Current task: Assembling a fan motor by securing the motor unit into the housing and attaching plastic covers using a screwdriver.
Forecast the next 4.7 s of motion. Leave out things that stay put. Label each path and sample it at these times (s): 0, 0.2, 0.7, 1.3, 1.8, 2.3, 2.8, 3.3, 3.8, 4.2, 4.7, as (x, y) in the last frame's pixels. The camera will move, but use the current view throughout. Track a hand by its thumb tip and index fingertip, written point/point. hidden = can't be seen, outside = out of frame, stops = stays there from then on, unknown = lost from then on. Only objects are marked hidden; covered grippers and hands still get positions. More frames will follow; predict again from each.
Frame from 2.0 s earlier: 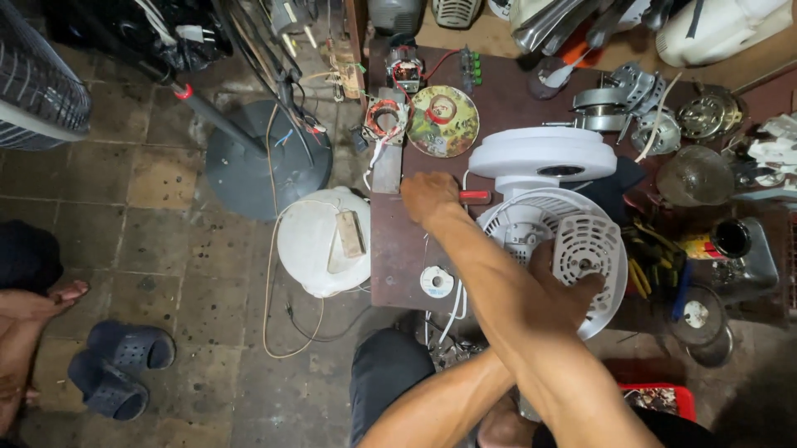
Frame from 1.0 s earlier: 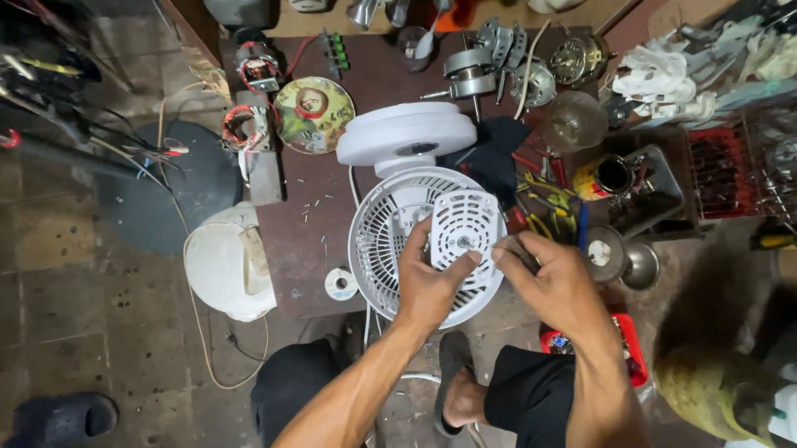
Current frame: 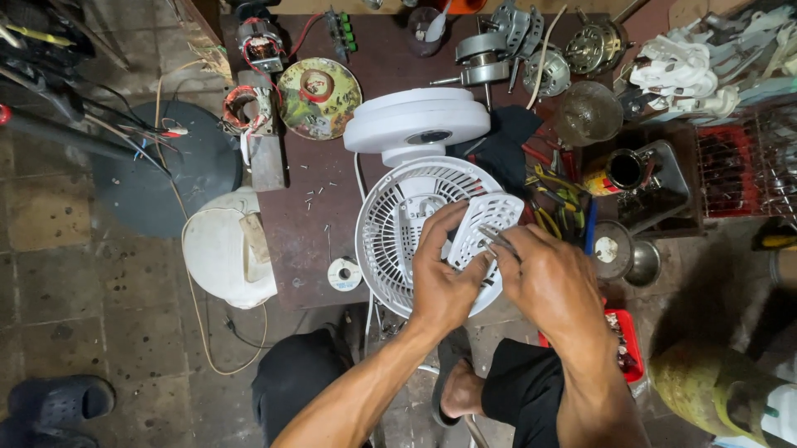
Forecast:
white slotted plastic cover with attached fan motor: (483, 231) (483, 229) (483, 231) (475, 225) (469, 222) (465, 218) (470, 220) (481, 226) stops
red-handled screwdriver: (508, 248) (522, 245) (539, 242) (537, 255) (562, 252) (526, 254) (528, 257) (532, 267) (540, 273) (545, 278) (542, 279)
left hand: (485, 253)/(468, 210) (487, 252)/(466, 209) (490, 251)/(464, 210) (493, 247)/(462, 208) (476, 240)/(446, 202) (480, 236)/(448, 198) (479, 239)/(456, 199) (474, 248)/(475, 208) (477, 253)/(478, 209) stops
right hand: (499, 250)/(503, 249) (500, 248)/(506, 245) (494, 241)/(520, 221) (491, 237)/(505, 221) (561, 223)/(544, 208) (523, 263)/(517, 249) (520, 264)/(514, 248) (519, 296)/(516, 272) (526, 295)/(525, 259) (522, 288)/(521, 272) (515, 266)/(523, 279)

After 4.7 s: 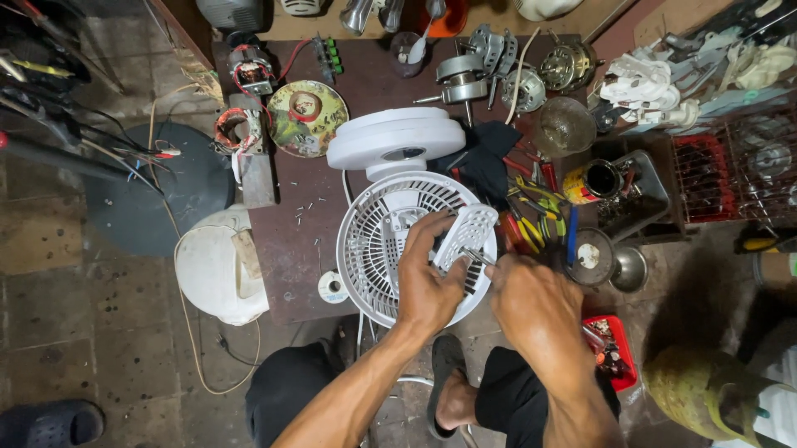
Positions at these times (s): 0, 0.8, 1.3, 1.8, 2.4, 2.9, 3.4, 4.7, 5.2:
white slotted plastic cover with attached fan motor: (464, 238) (465, 238) (464, 238) (462, 235) (458, 233) (431, 222) (439, 220) (424, 213) (409, 213)
red-handled screwdriver: (521, 284) (522, 288) (520, 291) (520, 291) (521, 284) (511, 253) (493, 277) (524, 268) (496, 272)
left hand: (462, 259)/(455, 221) (461, 260)/(455, 220) (461, 262)/(456, 220) (459, 258)/(452, 216) (459, 257)/(448, 217) (447, 241)/(414, 206) (397, 214)/(415, 203) (391, 203)/(419, 200) (383, 198)/(407, 188)
right hand: (494, 272)/(503, 284) (493, 277)/(501, 289) (494, 289)/(500, 269) (492, 280)/(494, 270) (478, 260)/(492, 263) (481, 241)/(476, 239) (458, 235)/(452, 242) (519, 261)/(506, 224) (499, 289)/(485, 258)

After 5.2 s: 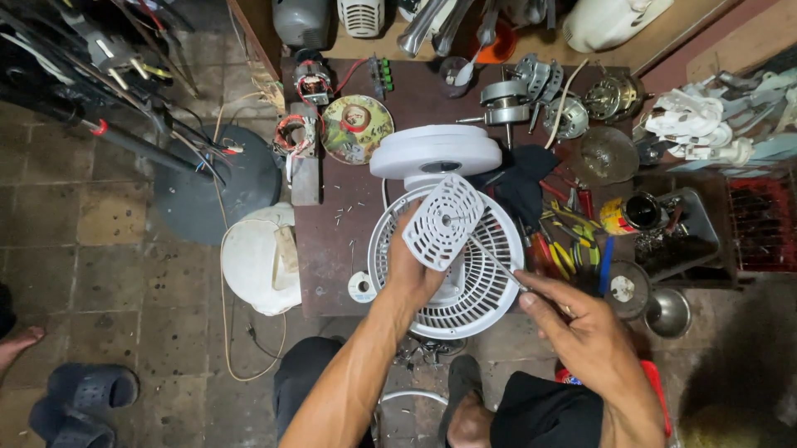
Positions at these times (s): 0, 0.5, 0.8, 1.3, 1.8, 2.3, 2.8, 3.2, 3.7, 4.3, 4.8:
white slotted plastic cover with attached fan motor: (443, 223) (448, 237) (450, 237) (458, 241) (453, 245) (454, 240) (459, 245) (459, 244) (457, 247) (457, 253) (465, 257)
red-handled screwdriver: (523, 286) (520, 294) (521, 292) (524, 291) (506, 302) (533, 296) (530, 292) (529, 285) (528, 282) (516, 299) (581, 244)
left hand: (420, 206)/(444, 199) (431, 207)/(446, 195) (436, 209)/(449, 192) (452, 211)/(456, 194) (450, 215)/(457, 200) (448, 205)/(453, 189) (458, 214)/(459, 195) (457, 215)/(458, 195) (461, 224)/(462, 198) (464, 232)/(471, 204) (479, 260)/(452, 188)
right hand: (524, 302)/(513, 272) (514, 302)/(506, 279) (514, 302)/(506, 279) (516, 304)/(509, 279) (493, 308)/(490, 288) (522, 300)/(518, 276) (516, 296)/(512, 276) (520, 296)/(515, 276) (523, 302)/(511, 277) (503, 306)/(499, 297) (572, 254)/(578, 239)

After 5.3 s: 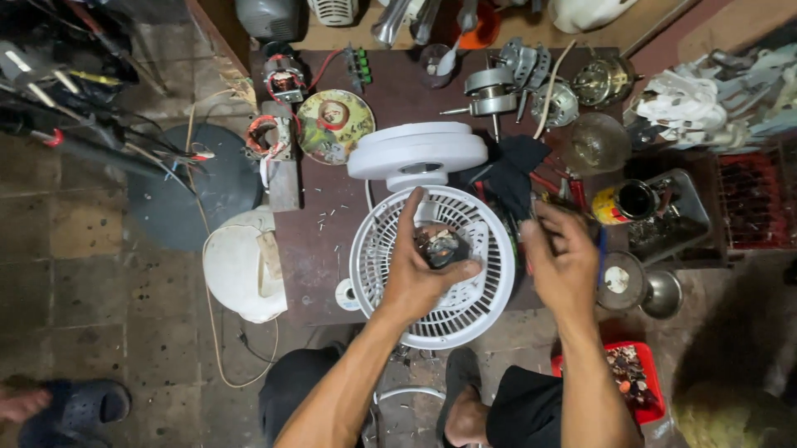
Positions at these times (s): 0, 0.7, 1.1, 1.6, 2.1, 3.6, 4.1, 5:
left hand: (483, 271)/(419, 191) (470, 264)/(394, 202) (466, 264)/(401, 207) (468, 271)/(404, 220) (463, 274)/(407, 219) (454, 273)/(405, 216) (440, 279)/(414, 219) (422, 249)/(436, 228)
right hand: (531, 224)/(538, 203) (457, 309)/(479, 223) (454, 293)/(469, 256) (465, 276)/(469, 258) (463, 280)/(473, 259) (461, 289)/(469, 269) (453, 299)/(474, 271) (430, 306)/(489, 259)

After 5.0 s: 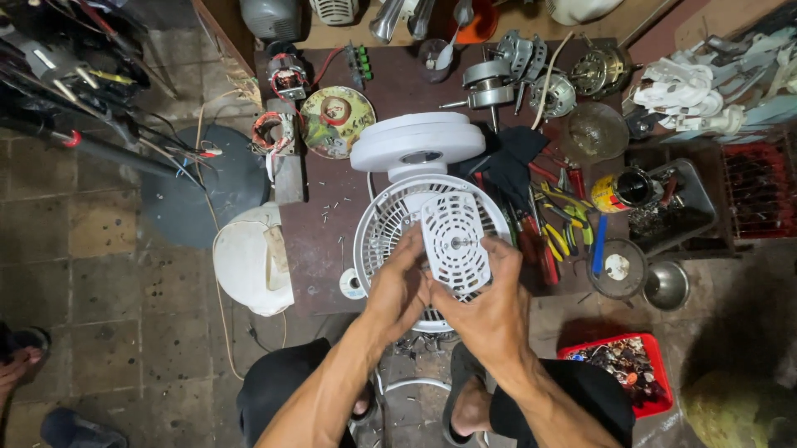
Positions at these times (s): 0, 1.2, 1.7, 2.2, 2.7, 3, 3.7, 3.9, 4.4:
thin oil applicator stick: hidden (662, 204) (662, 209) (650, 246) (559, 239) (509, 245) (506, 248) stops
left hand: (420, 234)/(434, 215) (409, 226)/(447, 222) (405, 225)/(444, 218) (410, 224)/(445, 218) (410, 221)/(445, 220) (405, 217)/(440, 224) stops
right hand: (428, 288)/(484, 242) (660, 217)/(663, 204) (670, 218)/(668, 208) (676, 244)/(692, 260) (613, 262)/(608, 281) (555, 250)/(546, 244) (539, 252)/(534, 248) (532, 252)/(523, 252) (532, 253)/(524, 254)

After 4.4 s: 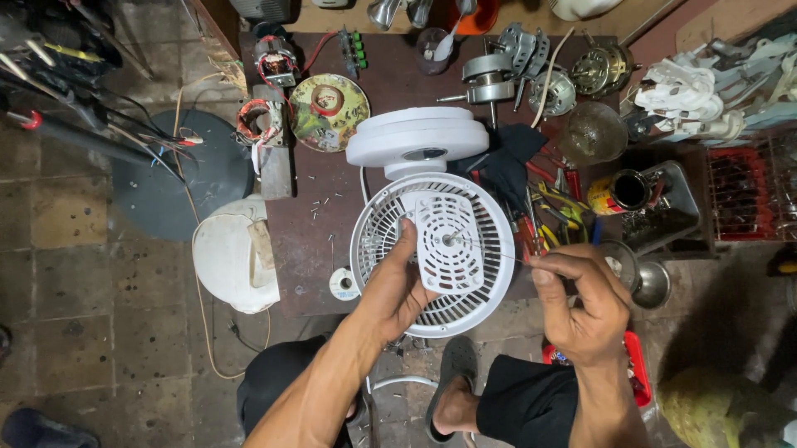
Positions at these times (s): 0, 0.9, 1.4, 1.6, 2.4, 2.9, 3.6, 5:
thin oil applicator stick: (508, 256) (548, 229) (567, 216) (653, 214) (649, 208) (647, 217) (521, 227) (577, 199)
left hand: (406, 217)/(443, 230) (421, 227)/(440, 224) (457, 243)/(448, 204) (461, 250)/(444, 202) (483, 268)/(415, 200) (473, 270)/(413, 200) (468, 280)/(423, 208) (474, 282)/(418, 203)
right hand: (541, 262)/(533, 262) (584, 276)/(579, 271) (639, 232)/(622, 233) (706, 226)/(709, 218) (659, 213)/(660, 206) (694, 224)/(690, 209) (572, 224)/(568, 214) (649, 218)/(653, 214)

